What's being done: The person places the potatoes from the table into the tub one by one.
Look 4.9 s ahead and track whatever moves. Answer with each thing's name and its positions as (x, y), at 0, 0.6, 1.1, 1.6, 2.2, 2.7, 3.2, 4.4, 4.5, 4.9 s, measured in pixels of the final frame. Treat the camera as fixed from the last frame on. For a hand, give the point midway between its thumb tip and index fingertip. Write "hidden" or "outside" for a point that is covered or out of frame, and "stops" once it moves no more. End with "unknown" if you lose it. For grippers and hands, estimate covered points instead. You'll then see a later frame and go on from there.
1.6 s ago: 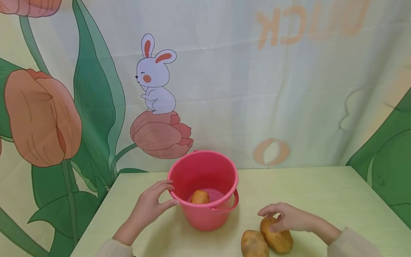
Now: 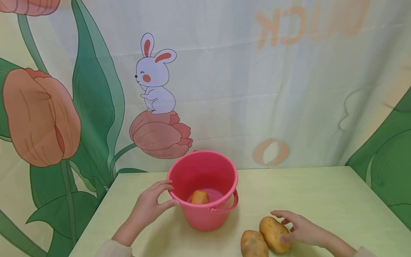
smooth oval yellow potato: (275, 235) (275, 235) (275, 235) (276, 233) (277, 232) (278, 230) (276, 225) (271, 208) (270, 207) (267, 201)
right hand: (269, 216) (270, 219) (272, 221) (273, 223) (274, 220) (276, 218) (275, 213) (269, 199) (269, 198) (266, 193)

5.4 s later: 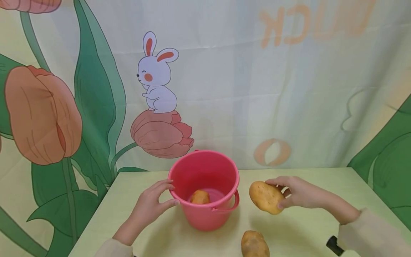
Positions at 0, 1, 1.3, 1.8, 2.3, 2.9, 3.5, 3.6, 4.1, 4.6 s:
smooth oval yellow potato: (267, 198) (261, 188) (259, 185) (257, 179) (250, 178) (242, 172) (234, 172) (232, 172) (229, 170) (224, 170)
right hand: (266, 189) (260, 180) (259, 177) (256, 172) (250, 171) (243, 165) (235, 165) (233, 165) (230, 163) (224, 163)

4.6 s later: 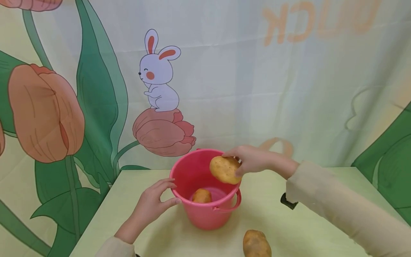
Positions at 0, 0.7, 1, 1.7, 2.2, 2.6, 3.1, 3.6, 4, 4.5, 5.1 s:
smooth oval yellow potato: (226, 170) (223, 174) (222, 174) (221, 178) (222, 181) (221, 183) (220, 198) stops
right hand: (226, 163) (223, 168) (222, 168) (220, 172) (220, 175) stops

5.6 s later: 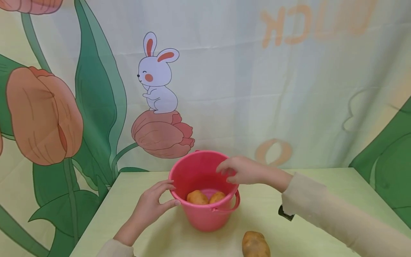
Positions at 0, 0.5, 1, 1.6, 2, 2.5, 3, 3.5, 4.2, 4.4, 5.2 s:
right hand: (220, 174) (225, 174) (230, 177) (235, 182) (238, 189) (240, 196) (244, 201) (245, 208) (246, 218) (246, 220) (247, 227)

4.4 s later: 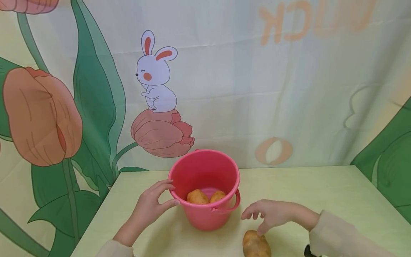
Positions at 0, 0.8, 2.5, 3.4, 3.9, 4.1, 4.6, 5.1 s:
right hand: (247, 219) (248, 226) (252, 231) (252, 233) stops

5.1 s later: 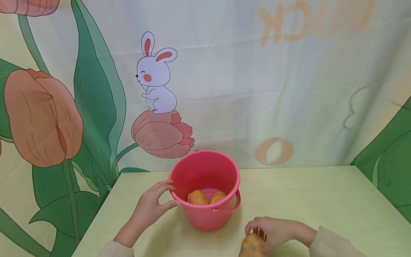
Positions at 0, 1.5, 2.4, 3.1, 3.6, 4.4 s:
potato with grey patches: (252, 248) (254, 232) (255, 219) (254, 212) (255, 203) (255, 194)
right hand: (252, 237) (254, 219) (255, 207) (254, 201) (254, 193) (254, 184)

